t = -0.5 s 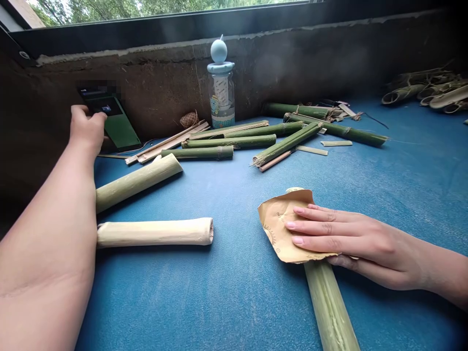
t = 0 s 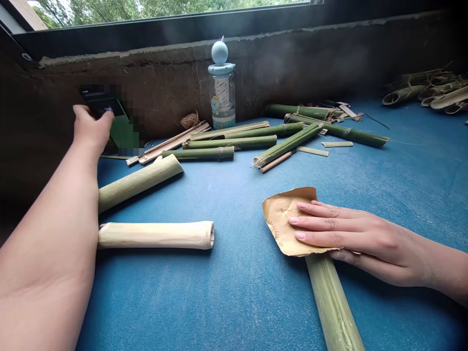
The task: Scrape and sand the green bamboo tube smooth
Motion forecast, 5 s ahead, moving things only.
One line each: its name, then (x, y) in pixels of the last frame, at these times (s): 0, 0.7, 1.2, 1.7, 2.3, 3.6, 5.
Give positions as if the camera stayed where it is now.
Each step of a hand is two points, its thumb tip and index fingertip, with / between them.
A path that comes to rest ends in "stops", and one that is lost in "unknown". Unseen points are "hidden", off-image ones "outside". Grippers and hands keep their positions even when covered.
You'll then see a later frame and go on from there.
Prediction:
tan sandpaper sheet: (294, 222) (295, 217) (294, 217) (292, 224) (294, 210) (299, 205) (309, 198)
scraped light green bamboo tube: (325, 281) (325, 278) (325, 276) (327, 276) (331, 272) (344, 265) (351, 261)
right hand: (333, 252)/(299, 235) (332, 247)/(299, 230) (333, 247)/(299, 231) (335, 252)/(301, 239) (328, 238)/(298, 225) (333, 231)/(302, 218) (341, 224)/(309, 208)

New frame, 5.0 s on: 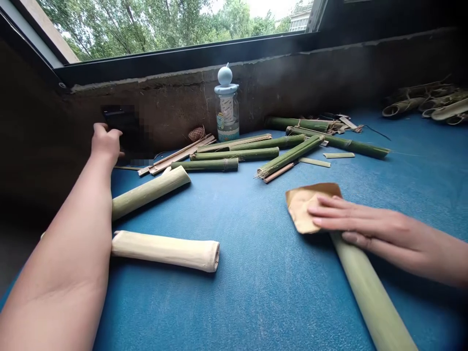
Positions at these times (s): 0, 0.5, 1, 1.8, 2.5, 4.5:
tan sandpaper sheet: (313, 208) (300, 216) (286, 225) (281, 218) (284, 218) (287, 243)
scraped light green bamboo tube: (358, 273) (347, 280) (335, 288) (330, 280) (334, 281) (282, 315)

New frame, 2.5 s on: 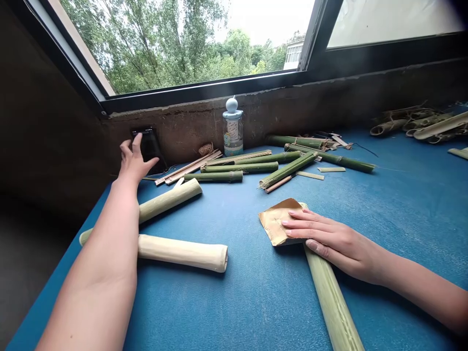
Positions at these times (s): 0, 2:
tan sandpaper sheet: (282, 222) (285, 241)
scraped light green bamboo tube: (323, 273) (281, 299)
left hand: (155, 156)/(142, 138) (243, 305)/(235, 283)
right hand: (308, 244)/(285, 235) (311, 272)/(282, 270)

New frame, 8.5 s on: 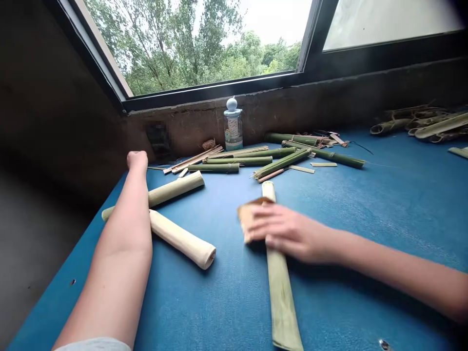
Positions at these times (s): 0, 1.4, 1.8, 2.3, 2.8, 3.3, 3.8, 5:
tan sandpaper sheet: (254, 220) (258, 197) (260, 199) (250, 208) (246, 217) (253, 193) (254, 190) (250, 204)
scraped light green bamboo tube: (276, 261) (276, 251) (277, 257) (269, 255) (265, 245) (272, 240) (271, 234) (268, 234)
left hand: (155, 151)/(150, 150) (137, 109)/(132, 107) (227, 242)/(233, 231) (160, 153)/(155, 141) (152, 147)/(146, 139) (160, 153)/(155, 147) (163, 159)/(158, 159) (161, 155)/(157, 155)
right hand: (267, 258)/(247, 255) (267, 217)/(250, 214) (265, 223)/(246, 219) (262, 227)/(246, 224) (264, 231)/(245, 227) (266, 209)/(250, 205) (265, 227)/(245, 222) (266, 231)/(247, 224)

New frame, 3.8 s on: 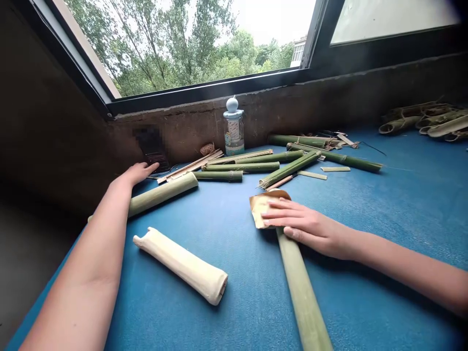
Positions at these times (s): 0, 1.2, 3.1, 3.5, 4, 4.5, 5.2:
tan sandpaper sheet: (268, 209) (263, 226) (257, 241) (258, 255) (264, 217) (261, 291) (263, 220)
scraped light green bamboo tube: (295, 268) (290, 267) (284, 261) (282, 260) (292, 260) (278, 268) (287, 265)
left hand: (158, 167)/(153, 167) (155, 163)/(151, 163) (151, 154)/(148, 153) (155, 155)/(152, 157) (154, 156)/(151, 159) (152, 156)/(147, 155) (160, 161)/(144, 136)
right hand: (286, 257)/(260, 249) (287, 261)/(261, 252) (285, 266)/(258, 256) (287, 275)/(259, 263) (287, 266)/(261, 258) (295, 316)/(259, 296) (289, 240)/(266, 232)

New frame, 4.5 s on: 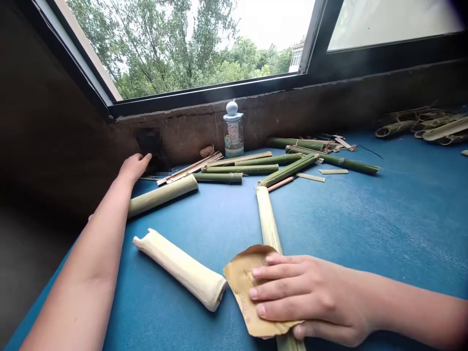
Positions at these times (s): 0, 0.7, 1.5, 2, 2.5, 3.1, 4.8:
tan sandpaper sheet: (259, 291) (260, 220) (266, 205) (254, 246) (258, 290) (279, 204) (289, 198)
scraped light green bamboo tube: (276, 268) (285, 265) (292, 265) (281, 265) (277, 263) (306, 280) (289, 285)
left hand: (151, 157)/(145, 156) (158, 162)/(143, 137) (157, 160)/(148, 141) (160, 160)/(141, 135) (147, 151)/(136, 139) outside/(314, 308) unknown
right hand: (292, 315)/(257, 296) (287, 240)/(264, 233) (287, 236)/(265, 227) (286, 272)/(259, 260) (290, 281)/(263, 274) (291, 221)/(272, 213) (288, 246)/(268, 236)

